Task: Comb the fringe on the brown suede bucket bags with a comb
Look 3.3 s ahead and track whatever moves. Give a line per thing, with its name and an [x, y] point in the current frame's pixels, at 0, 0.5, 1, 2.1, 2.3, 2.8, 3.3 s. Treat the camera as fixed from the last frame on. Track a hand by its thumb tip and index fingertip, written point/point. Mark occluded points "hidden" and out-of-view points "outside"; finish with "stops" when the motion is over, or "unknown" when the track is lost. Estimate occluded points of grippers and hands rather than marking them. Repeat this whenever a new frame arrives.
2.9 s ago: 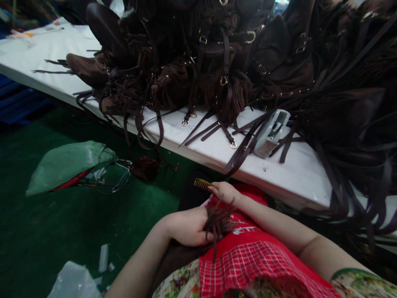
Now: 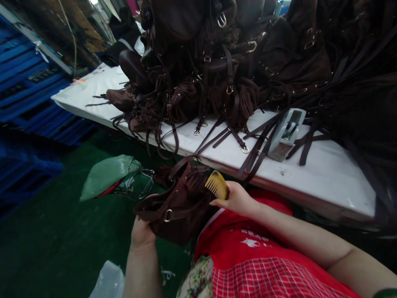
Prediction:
yellow wide-tooth comb: [218, 185] [203, 200] [210, 203] [222, 171] [219, 174] [216, 190] [218, 202]
brown suede fringed bucket bag: [179, 207] [184, 221] [192, 218] [195, 244] [205, 243] [199, 241] [199, 240]
left hand: [156, 211]/[154, 198] [157, 205]/[163, 199] [168, 204]/[174, 198] [217, 232]/[225, 223] [233, 230]/[237, 236] [213, 207]/[214, 213] [217, 209]/[219, 206]
right hand: [210, 206]/[213, 195] [205, 217]/[205, 201] [219, 223]/[220, 218] [223, 196]/[231, 201] [225, 200]/[232, 199] [225, 222]/[220, 215] [230, 225]/[235, 227]

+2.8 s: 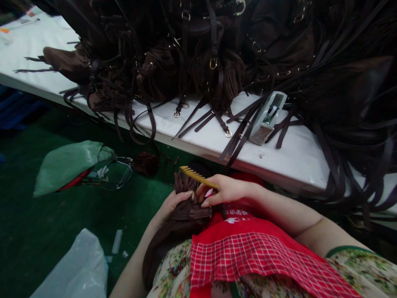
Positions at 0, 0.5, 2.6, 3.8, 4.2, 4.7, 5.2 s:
yellow wide-tooth comb: [196, 175] [198, 188] [185, 183] [188, 182] [196, 177] [193, 196] [204, 163]
brown suede fringed bucket bag: [177, 228] [177, 226] [186, 232] [187, 225] [171, 224] [184, 228] [181, 224]
left hand: [193, 193]/[194, 198] [197, 194]/[200, 191] [222, 230]/[221, 230] [224, 222]/[224, 224] [199, 197]/[195, 212] [217, 221]/[213, 227] [208, 209]/[215, 201]
right hand: [205, 207]/[200, 200] [209, 209]/[215, 210] [190, 186]/[195, 186] [195, 184]/[201, 185] [207, 179]/[210, 184] [204, 195]/[205, 197] [212, 173]/[213, 179]

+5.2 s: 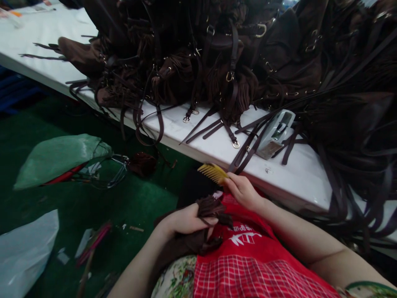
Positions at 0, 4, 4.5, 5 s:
yellow wide-tooth comb: [213, 173] hidden [331, 99] [304, 96]

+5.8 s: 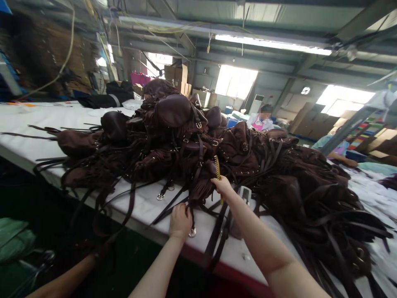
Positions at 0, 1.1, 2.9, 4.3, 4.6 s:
yellow wide-tooth comb: [217, 168] [284, 271] [272, 294] hidden outside
brown suede fringed bucket bag: [202, 184] outside outside hidden outside
left hand: [188, 209]/[189, 208] [242, 297]/[220, 250] outside/[189, 271] unknown
right hand: [211, 181]/[211, 182] [266, 289]/[265, 287] outside unknown

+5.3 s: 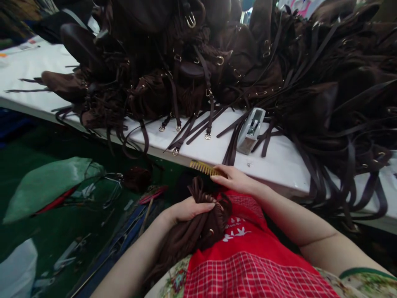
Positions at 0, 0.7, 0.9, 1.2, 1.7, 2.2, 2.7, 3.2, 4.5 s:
yellow wide-tooth comb: [205, 169] [194, 198] [197, 200] [185, 196] [207, 170] [190, 203] [197, 196] [178, 180] [184, 194]
brown suede fringed bucket bag: [194, 228] [190, 235] [189, 236] [192, 238] [189, 213] [167, 239] [171, 236] [173, 238] hidden
left hand: [215, 206]/[220, 205] [210, 205]/[215, 202] [214, 209]/[223, 215] [223, 219]/[227, 223] [196, 199]/[201, 196] [184, 201]/[187, 201] [185, 201]/[189, 197] [201, 215]/[204, 216] [203, 191]/[205, 191]
right hand: [210, 183]/[210, 177] [209, 198]/[210, 197] [209, 202]/[211, 201] [197, 198]/[197, 196] [212, 179]/[212, 179] [199, 221]/[194, 208] [205, 212]/[202, 208] [193, 194]/[191, 193] [188, 196]/[191, 196]

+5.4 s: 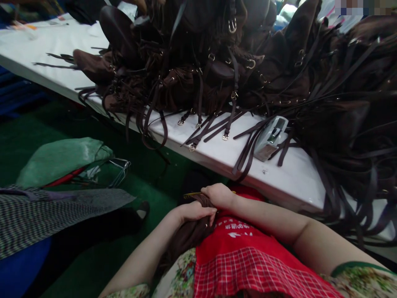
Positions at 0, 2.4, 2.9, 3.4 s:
yellow wide-tooth comb: [193, 195] [204, 163] [217, 178] [216, 201]
brown suede fringed bucket bag: [186, 232] [178, 195] [197, 204] [196, 211]
left hand: [218, 210]/[213, 224] [159, 182]/[159, 179] [181, 195]/[183, 183] [177, 199]/[181, 195]
right hand: [203, 196]/[205, 196] [200, 183]/[200, 174] [216, 200]/[211, 192] [221, 228]/[218, 218]

